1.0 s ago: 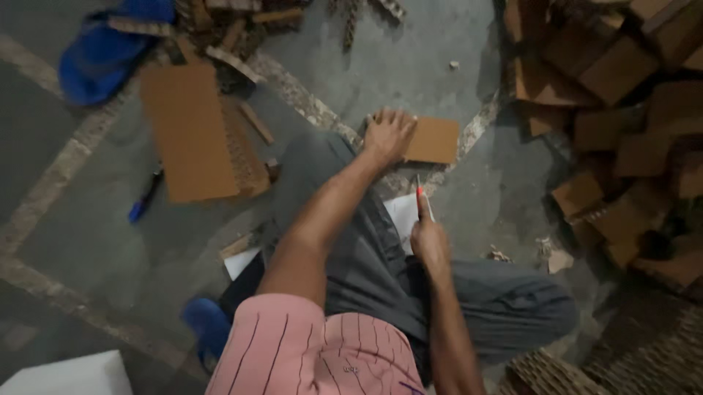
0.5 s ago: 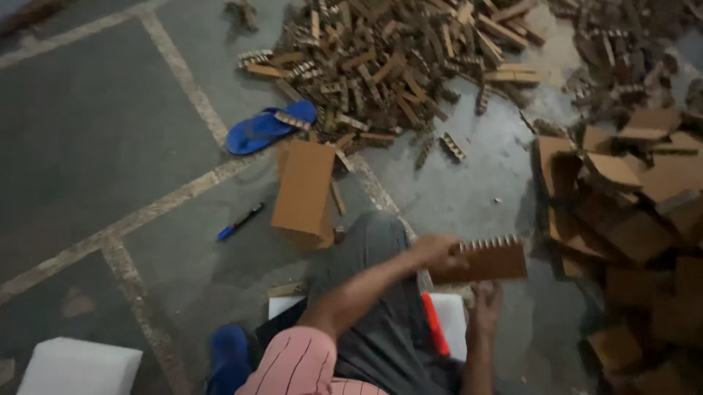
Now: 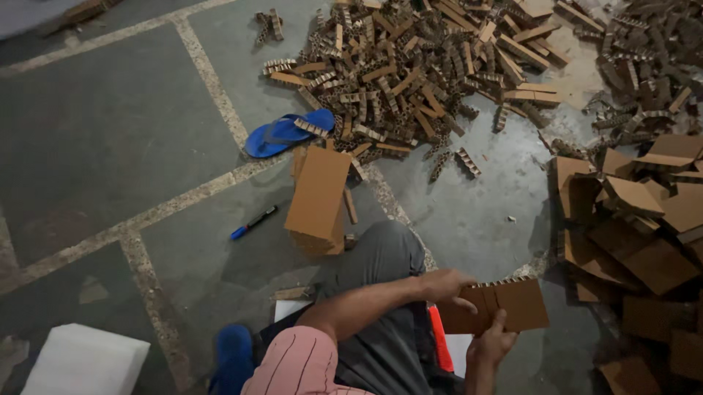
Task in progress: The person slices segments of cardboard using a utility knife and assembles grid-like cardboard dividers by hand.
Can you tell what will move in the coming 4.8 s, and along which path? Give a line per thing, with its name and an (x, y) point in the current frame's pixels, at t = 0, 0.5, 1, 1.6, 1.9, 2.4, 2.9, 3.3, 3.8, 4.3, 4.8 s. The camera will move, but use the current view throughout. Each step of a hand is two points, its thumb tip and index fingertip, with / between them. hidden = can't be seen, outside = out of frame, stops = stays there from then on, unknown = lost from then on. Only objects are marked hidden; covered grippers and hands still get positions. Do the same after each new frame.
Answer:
red utility knife: (439, 336) (439, 336) (439, 336) (439, 336) (439, 336) (439, 336) (439, 336) (439, 336) (454, 316) (499, 309) (519, 321)
brown honeycomb cardboard piece: (494, 306) (496, 311) (484, 323) (474, 321) (469, 294) (464, 314) (502, 326) hidden hidden hidden hidden
brown honeycomb cardboard piece: (319, 192) (319, 192) (319, 192) (319, 192) (319, 192) (319, 192) (319, 192) (319, 192) (337, 186) (480, 211) (485, 271)
left hand: (473, 312)/(481, 289) (470, 317)/(482, 295) (467, 330)/(477, 313) (473, 326)/(484, 308) (477, 304)/(480, 284) (460, 318)/(472, 307) (467, 305)/(470, 299) (465, 253)/(464, 229) (367, 213)/(330, 176) (449, 218)/(459, 198) (470, 281)/(480, 247)
right hand: (503, 311)/(511, 305) (522, 324)/(510, 310) (515, 325)/(517, 322) (531, 323)/(522, 322) (534, 339)/(540, 348) (505, 293)/(501, 286) (546, 323)/(551, 317) (631, 340)/(640, 339) (455, 334)/(464, 324) (491, 327)/(495, 322) (503, 335)/(516, 327)

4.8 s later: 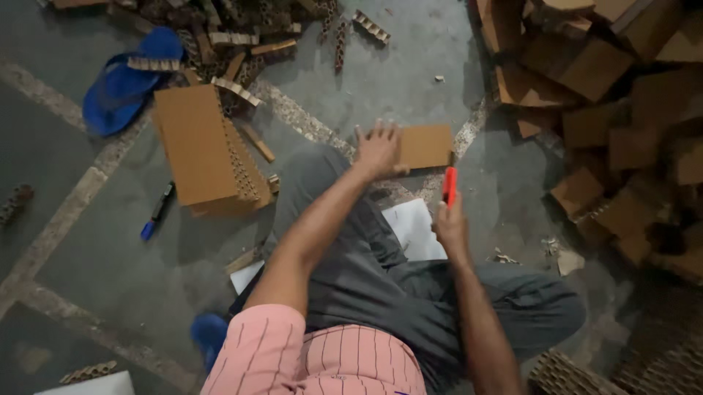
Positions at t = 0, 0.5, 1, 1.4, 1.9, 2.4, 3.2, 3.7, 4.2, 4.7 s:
red utility knife: (450, 187) (417, 152) (411, 136) (407, 133) (405, 155) (404, 203) (393, 206) stops
brown honeycomb cardboard piece: (409, 147) (409, 148) (408, 144) (409, 141) (409, 141) (403, 137) (437, 181) (449, 182) (453, 164) (475, 169)
left hand: (396, 165)/(396, 124) (394, 160)/(402, 125) (396, 151)/(402, 122) (396, 153)/(402, 120) (394, 154)/(402, 123) (394, 149)/(397, 120) (423, 200)/(424, 175) (423, 186)/(434, 171) (459, 189)/(458, 170) (476, 191)/(470, 171)
right hand: (441, 203)/(452, 189) (414, 177)/(425, 149) (411, 165)/(420, 137) (411, 162)/(419, 134) (416, 179)/(415, 151) (410, 226)/(417, 197) (460, 176)/(446, 166) (471, 171)/(456, 163) (473, 163)/(472, 159) (490, 151)/(494, 159)

